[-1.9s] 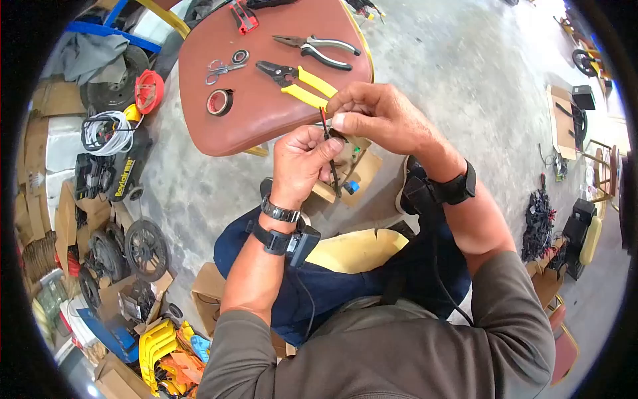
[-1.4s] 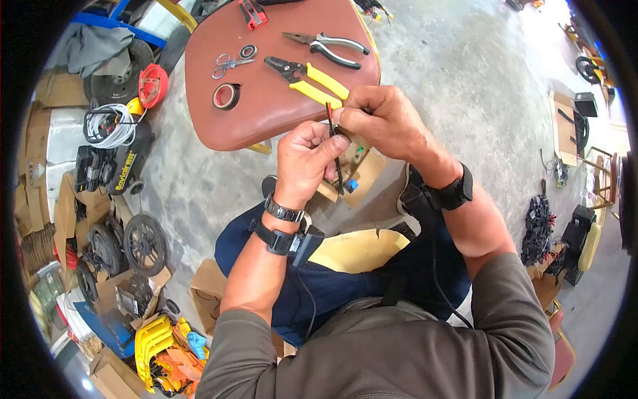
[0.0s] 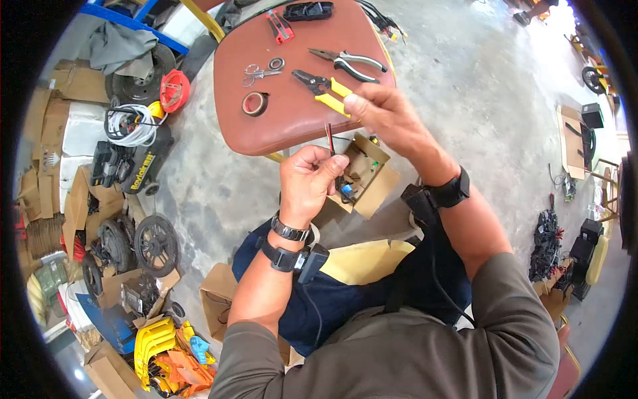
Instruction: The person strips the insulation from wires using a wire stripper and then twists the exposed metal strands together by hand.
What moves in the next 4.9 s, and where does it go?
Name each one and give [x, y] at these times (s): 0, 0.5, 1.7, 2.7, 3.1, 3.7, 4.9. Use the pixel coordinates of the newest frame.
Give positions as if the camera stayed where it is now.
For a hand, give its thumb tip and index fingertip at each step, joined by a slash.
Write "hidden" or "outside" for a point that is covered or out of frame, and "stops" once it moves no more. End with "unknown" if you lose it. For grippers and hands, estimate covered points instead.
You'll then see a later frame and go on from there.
yellow-handled wire stripper: [324, 88] [324, 88] [324, 88] [324, 88] [324, 89] [334, 71] [333, 120]
short black multi-wire cable with blue connector: [334, 164] [345, 161] [326, 147] [323, 148] [324, 141] [299, 138] [279, 124]
left hand: [343, 158]/[337, 165] [357, 158]/[344, 166] [336, 144]/[333, 148] [336, 143]/[340, 146] [323, 138]/[327, 135] [293, 127]/[299, 125] [279, 121]/[281, 119]
right hand: [345, 104]/[349, 116] [349, 133]/[351, 135] [357, 99]/[358, 103] [334, 139]/[330, 138] [350, 108]/[343, 88] [360, 85]/[348, 70] [339, 131]/[327, 126]

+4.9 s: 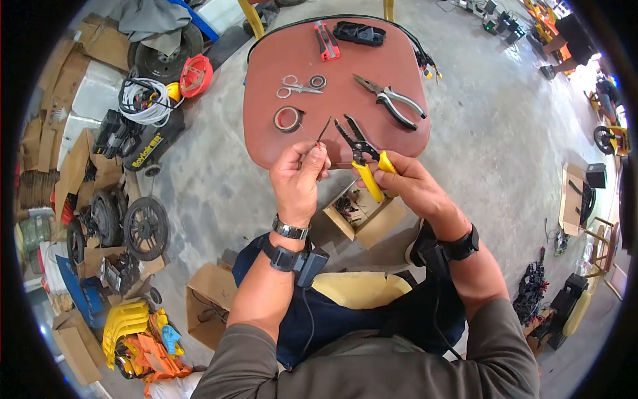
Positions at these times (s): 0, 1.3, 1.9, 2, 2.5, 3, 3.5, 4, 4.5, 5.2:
yellow-handled wire stripper: [366, 156] [366, 165] [372, 162] [373, 162] [370, 160] [371, 165] stops
short black multi-wire cable with blue connector: [317, 152] [327, 159] [334, 163] [334, 166] [335, 168] [338, 173] stops
left hand: [318, 149]/[320, 146] [329, 154]/[331, 151] [337, 160]/[338, 154] [338, 162]/[340, 156] [338, 168]/[338, 161] [341, 169]/[340, 161] stops
right hand: [375, 173]/[362, 163] [375, 182]/[371, 177] [389, 182]/[378, 148] [392, 179]/[379, 146] [393, 173]/[378, 146] [390, 183]/[379, 150] [391, 182]/[379, 150] [390, 183]/[380, 152] [391, 183]/[381, 152] [396, 183]/[381, 155]

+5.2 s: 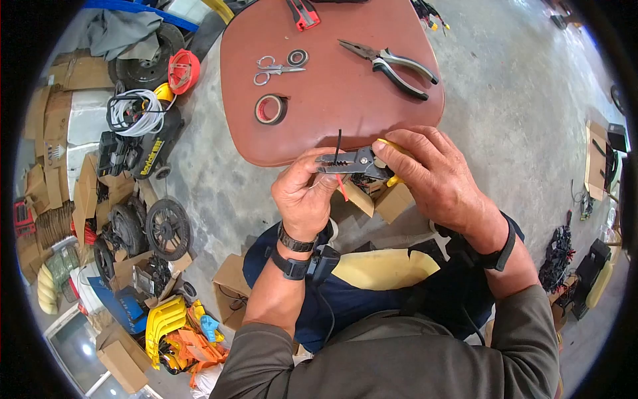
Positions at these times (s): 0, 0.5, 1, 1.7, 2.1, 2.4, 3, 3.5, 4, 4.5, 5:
yellow-handled wire stripper: [374, 163] [375, 165] [382, 169] [375, 152] [362, 165] [365, 180] [384, 175] stops
short black multi-wire cable with blue connector: [335, 176] [335, 175] [340, 181] [327, 151] [315, 162] [316, 184] [340, 199] [347, 203] [351, 206] [349, 202] [341, 191]
left hand: [338, 170]/[337, 157] [335, 170]/[335, 158] [347, 179]/[342, 161] [333, 147]/[334, 140] [319, 161]/[320, 146] [324, 184]/[326, 167] [350, 201]/[355, 178] [350, 201]/[358, 186] [348, 199]/[360, 183] [345, 197]/[354, 178] [350, 189]/[349, 175]
right hand: [404, 173]/[382, 144] [405, 176]/[382, 149] [404, 176]/[388, 130] [394, 162]/[395, 146] [368, 183]/[372, 151] [378, 191]/[372, 148] [394, 180]/[386, 143] [390, 177]/[384, 141] [400, 174]/[395, 160] [400, 173]/[396, 164] [391, 181]/[393, 165]

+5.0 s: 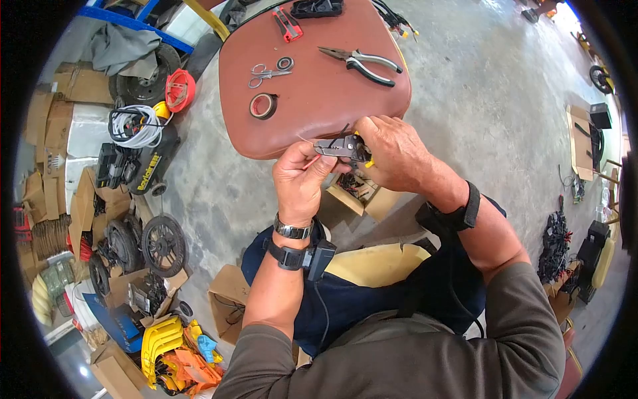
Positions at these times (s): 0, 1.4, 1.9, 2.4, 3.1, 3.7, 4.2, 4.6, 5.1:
yellow-handled wire stripper: [360, 150] [369, 160] [380, 166] [379, 165] [370, 158] [368, 157] [371, 156] [374, 161] [376, 164]
short black multi-wire cable with blue connector: [324, 159] [338, 154] [348, 160] [345, 160] [349, 165] [347, 178] [351, 193] [350, 201] [353, 205]
left hand: [332, 155]/[331, 145] [341, 154]/[336, 150] [348, 160]/[342, 159] [347, 159]/[344, 160] [344, 157]/[345, 151] [334, 166]/[346, 156] [337, 178]/[350, 169] [338, 188]/[351, 185] [344, 193]/[356, 190]
right hand: [370, 155]/[369, 138] [373, 171]/[381, 154] [385, 179]/[395, 161] [383, 173]/[389, 157] [379, 158]/[381, 145] [374, 145]/[377, 138] [376, 143]/[376, 136] [376, 147]/[376, 142] [377, 148]/[374, 142]

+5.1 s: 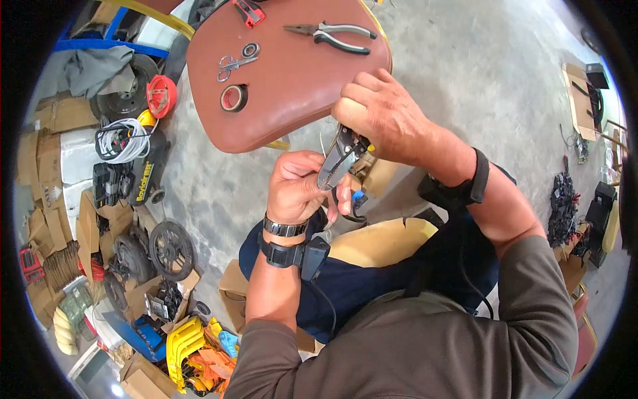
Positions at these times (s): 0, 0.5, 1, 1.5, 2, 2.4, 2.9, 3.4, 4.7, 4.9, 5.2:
short black multi-wire cable with blue connector: [334, 193] [321, 153] [321, 137] [317, 139] [318, 145] [318, 146] [315, 148] [315, 148] [308, 135] [306, 140] [301, 140]
left hand: [321, 180]/[336, 175] [311, 145]/[316, 138] [322, 137]/[318, 135] [316, 133]/[313, 128] [315, 130]/[312, 126] [313, 130]/[310, 125] [309, 129]/[308, 127] [310, 129]/[308, 128] [319, 129]/[315, 125] [327, 133]/[319, 130] [326, 134]/[314, 138]
right hand: [356, 123]/[351, 118] [354, 149]/[339, 124] [349, 156]/[352, 136] [348, 156]/[356, 139] [348, 157]/[357, 142] [348, 157]/[357, 143] [348, 157]/[357, 144] [347, 158]/[357, 144] [349, 149]/[360, 133] [346, 153]/[358, 135] [338, 158]/[350, 142]

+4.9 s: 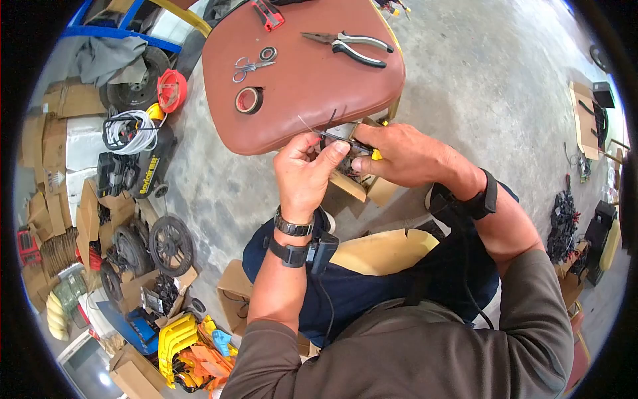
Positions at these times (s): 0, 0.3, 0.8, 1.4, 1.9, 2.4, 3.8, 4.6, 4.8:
short black multi-wire cable with blue connector: [320, 148] [315, 148] [313, 151] [312, 150] [315, 148] [327, 141] [339, 145] [346, 147] [346, 147]
left hand: [341, 143]/[333, 139] [340, 144]/[328, 147] [340, 145]/[325, 152] [340, 142]/[323, 156] [341, 141]/[327, 145] [332, 142]/[331, 137] [343, 148]/[342, 148] stops
right hand: [358, 163]/[369, 147] [350, 168]/[362, 152] [349, 169]/[362, 154] [349, 166]/[364, 149] [349, 168]/[362, 155] [358, 159]/[368, 149] [360, 143]/[356, 148] [367, 155]/[368, 151] [365, 154]/[364, 150]

